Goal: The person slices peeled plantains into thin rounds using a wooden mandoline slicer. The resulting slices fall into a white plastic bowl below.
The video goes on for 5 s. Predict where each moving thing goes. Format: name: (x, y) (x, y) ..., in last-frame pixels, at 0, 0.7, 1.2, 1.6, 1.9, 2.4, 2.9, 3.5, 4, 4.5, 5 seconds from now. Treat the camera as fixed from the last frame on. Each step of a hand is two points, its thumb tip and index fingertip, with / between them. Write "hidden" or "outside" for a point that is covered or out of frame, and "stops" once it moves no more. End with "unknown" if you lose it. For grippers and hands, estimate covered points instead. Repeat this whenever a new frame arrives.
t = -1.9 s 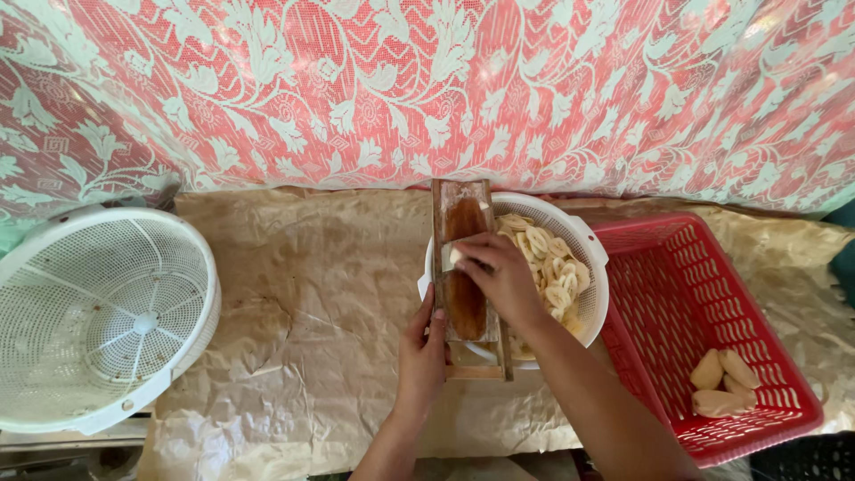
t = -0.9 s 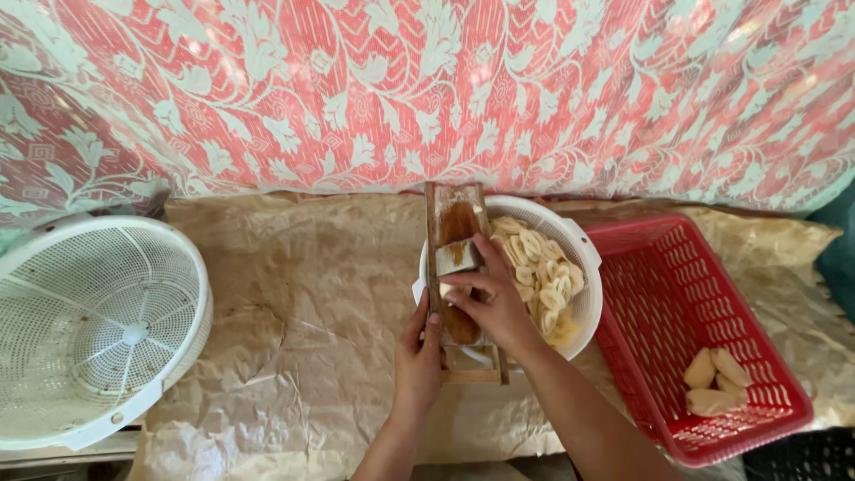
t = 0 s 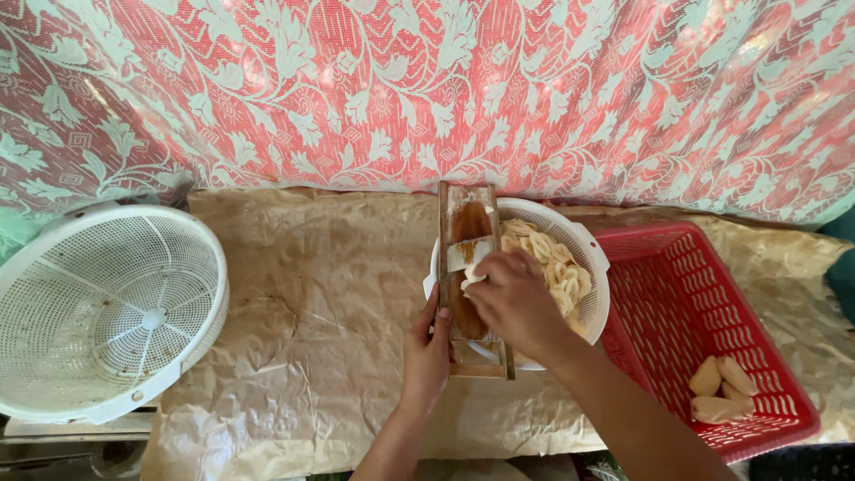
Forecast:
small plantain stub: (473, 273) (476, 272) (475, 282) (479, 298) (478, 296) (462, 269) (470, 242) (469, 244) (458, 288) (466, 251) (466, 278)
broken plantain scrap: (466, 285) (472, 301) (472, 319) (533, 319) hidden hidden hidden hidden hidden hidden hidden
right hand: (475, 302)/(472, 294) (496, 304)/(478, 289) (471, 349)/(471, 308) (530, 317)/(530, 306) (490, 312)/(491, 290) (464, 278)/(468, 261) (472, 260)/(480, 238) (535, 234)/(537, 224) (459, 299)/(454, 279) (464, 259)/(465, 239) (467, 286)/(465, 267)

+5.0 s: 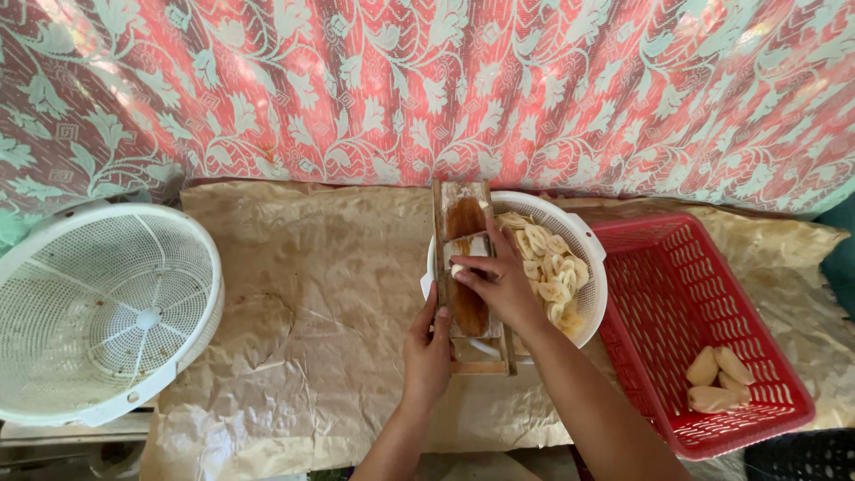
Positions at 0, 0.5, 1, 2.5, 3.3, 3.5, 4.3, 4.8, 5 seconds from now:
wooden mandoline slicer: (472, 277) (473, 278) (474, 277) (472, 274) (471, 273) (471, 272) (470, 270) (451, 265) (449, 262)
small plantain stub: (458, 270) (462, 281) (459, 268) (463, 249) (465, 249) (462, 266) hidden hidden hidden
short peeled plantain: (733, 366) (733, 366) (733, 366) (733, 366) (733, 366) (733, 366) (733, 366) (730, 344) (728, 335)
left hand: (445, 311)/(437, 287) (447, 313)/(438, 288) (446, 313)/(437, 288) (445, 307)/(437, 282) (444, 305)/(437, 280) (443, 305)/(436, 280) (441, 300)/(434, 277) (420, 300)/(417, 279) (420, 297)/(414, 275)
right hand: (459, 278)/(457, 259) (465, 288)/(460, 271) (462, 277)/(459, 259) (465, 256)/(471, 244) (465, 255)/(467, 240) (464, 272)/(464, 259) (494, 164)/(492, 161) (686, 355)/(697, 344) (680, 380)/(723, 349)

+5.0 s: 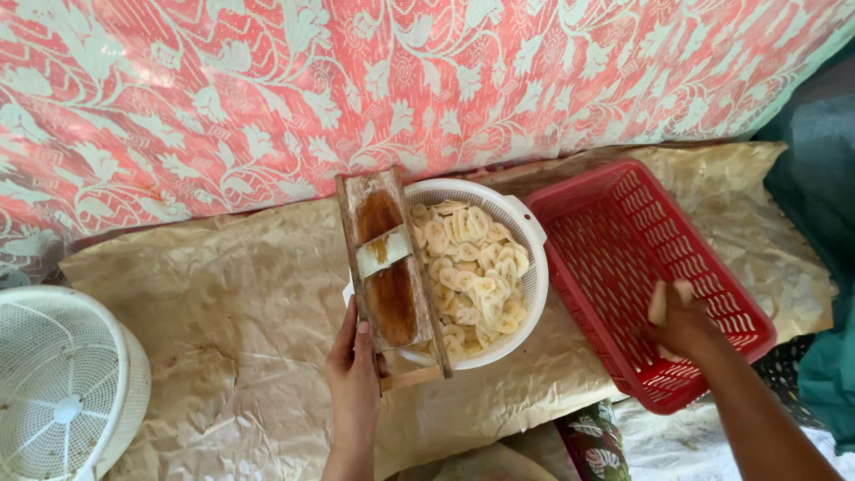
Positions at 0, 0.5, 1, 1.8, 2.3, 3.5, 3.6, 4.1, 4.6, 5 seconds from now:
wooden mandoline slicer: (390, 277) (395, 275) (398, 272) (400, 276) (400, 275) (404, 273) (401, 274) (405, 273) (407, 298) (402, 278)
plump peeled plantain: (657, 303) (602, 278) (597, 251) (395, 305) (394, 311) (404, 304) (405, 313) (400, 279) (411, 301) (402, 280)
short peeled plantain: (683, 291) (595, 246) stops
left hand: (365, 324)/(356, 299) (367, 324)/(360, 299) (373, 319)/(363, 294) (376, 320)/(364, 294) (377, 319)/(366, 293) (379, 318)/(369, 293) (377, 316)/(368, 292) (377, 317)/(369, 291) (381, 341)/(374, 314) (375, 321)/(368, 297)
right hand: (644, 332)/(678, 292) (612, 284)/(617, 272) (593, 254)/(597, 246) (419, 318)/(401, 299) (402, 343)/(384, 307) (407, 327)/(395, 284) (411, 345)/(395, 301) (402, 310)/(393, 265) (410, 266)/(397, 235) (410, 299)/(389, 261)

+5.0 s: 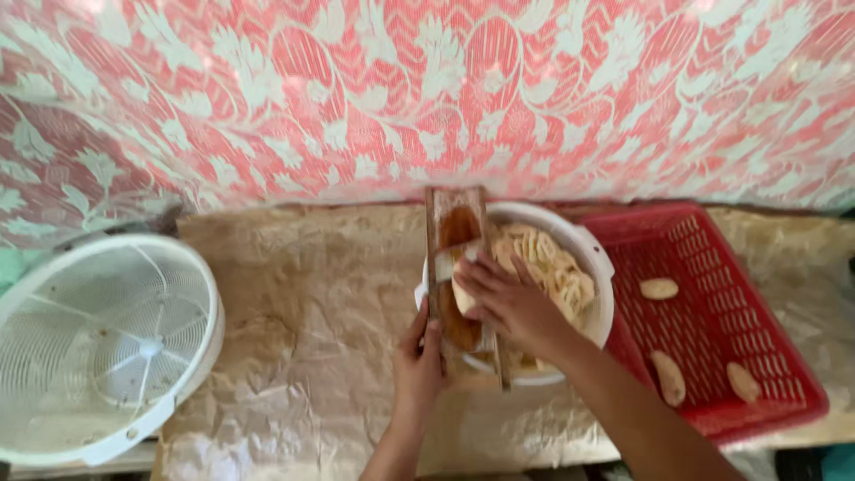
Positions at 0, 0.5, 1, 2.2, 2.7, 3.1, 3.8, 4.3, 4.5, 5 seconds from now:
plump peeled plantain: (465, 289) (463, 238) (461, 266) (477, 297) (470, 322) (460, 340) (459, 347) (465, 334) (471, 332) (460, 322)
left hand: (435, 323)/(430, 300) (438, 315)/(430, 291) (437, 317)/(432, 293) (455, 320)/(453, 295) (448, 353)/(445, 326) (426, 383)/(434, 341) (427, 379)/(429, 359) (445, 354)/(449, 331) (451, 374)/(454, 326) (436, 353)/(441, 317)
right hand: (472, 307)/(458, 268) (464, 257)/(458, 219) (464, 290)/(454, 252) (502, 286)/(489, 271) (488, 306)/(475, 293) (475, 323)/(460, 314) (470, 324)/(454, 322) (477, 306)/(462, 301) (484, 300)/(471, 296) (473, 299)/(462, 293)

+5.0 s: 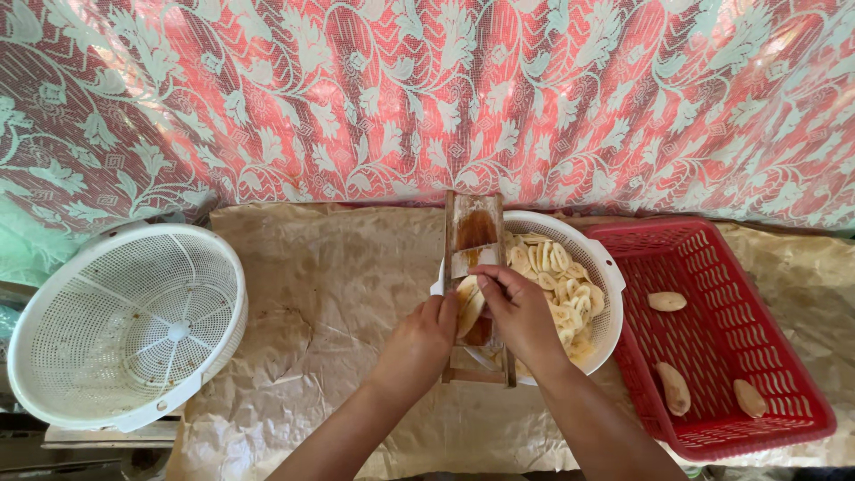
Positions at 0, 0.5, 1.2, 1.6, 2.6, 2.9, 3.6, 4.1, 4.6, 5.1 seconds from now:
wooden mandoline slicer: (477, 287) (477, 287) (478, 287) (478, 288) (480, 285) (478, 285) (486, 281) (484, 284) (486, 249) (490, 219)
plump peeled plantain: (468, 306) (483, 297) (478, 230) (471, 328) (471, 310) (468, 242) (482, 248) (477, 307) (480, 241) (480, 241)
left hand: (443, 329)/(450, 294) (427, 317)/(423, 297) (452, 323)/(440, 292) (453, 324)/(441, 292) (451, 321)/(442, 292) (449, 321)/(442, 292) (455, 317)/(446, 288) (454, 316)/(446, 288) (440, 266)/(447, 248) (432, 230)/(441, 212)
right hand: (481, 279)/(471, 275) (491, 339)/(486, 325) (473, 247)/(471, 223) (473, 345)/(466, 302) (468, 332)/(459, 296) (460, 256)/(455, 225) (472, 267)/(468, 234) (476, 330)/(468, 295) (541, 267)/(537, 248) (485, 262)/(482, 239)

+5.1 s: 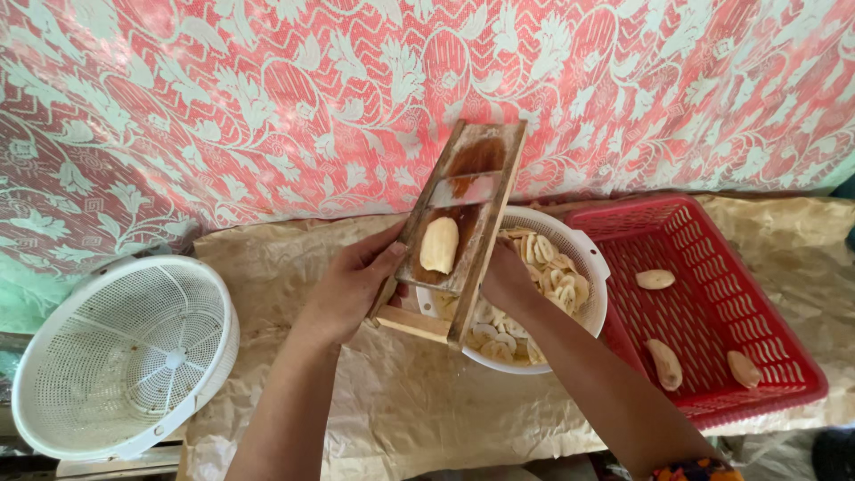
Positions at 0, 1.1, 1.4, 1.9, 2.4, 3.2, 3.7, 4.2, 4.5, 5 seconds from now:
wooden mandoline slicer: (452, 230) (454, 277) stops
plump peeled plantain: (438, 244) (437, 284) (429, 268) (427, 254) (441, 228) (439, 230) (435, 266) (439, 244) (431, 274) (437, 245)
left hand: (400, 245)/(409, 225) (429, 315)/(420, 290) (433, 313)/(423, 286) stops
right hand: (463, 264)/(458, 242) (452, 315)/(446, 288) (448, 306)/(446, 275) (447, 298)/(437, 267) (451, 251)/(449, 226) (447, 252)/(446, 227) (450, 293)/(443, 268) (449, 254)/(445, 233) (450, 289)/(441, 266) (450, 252)/(445, 233)

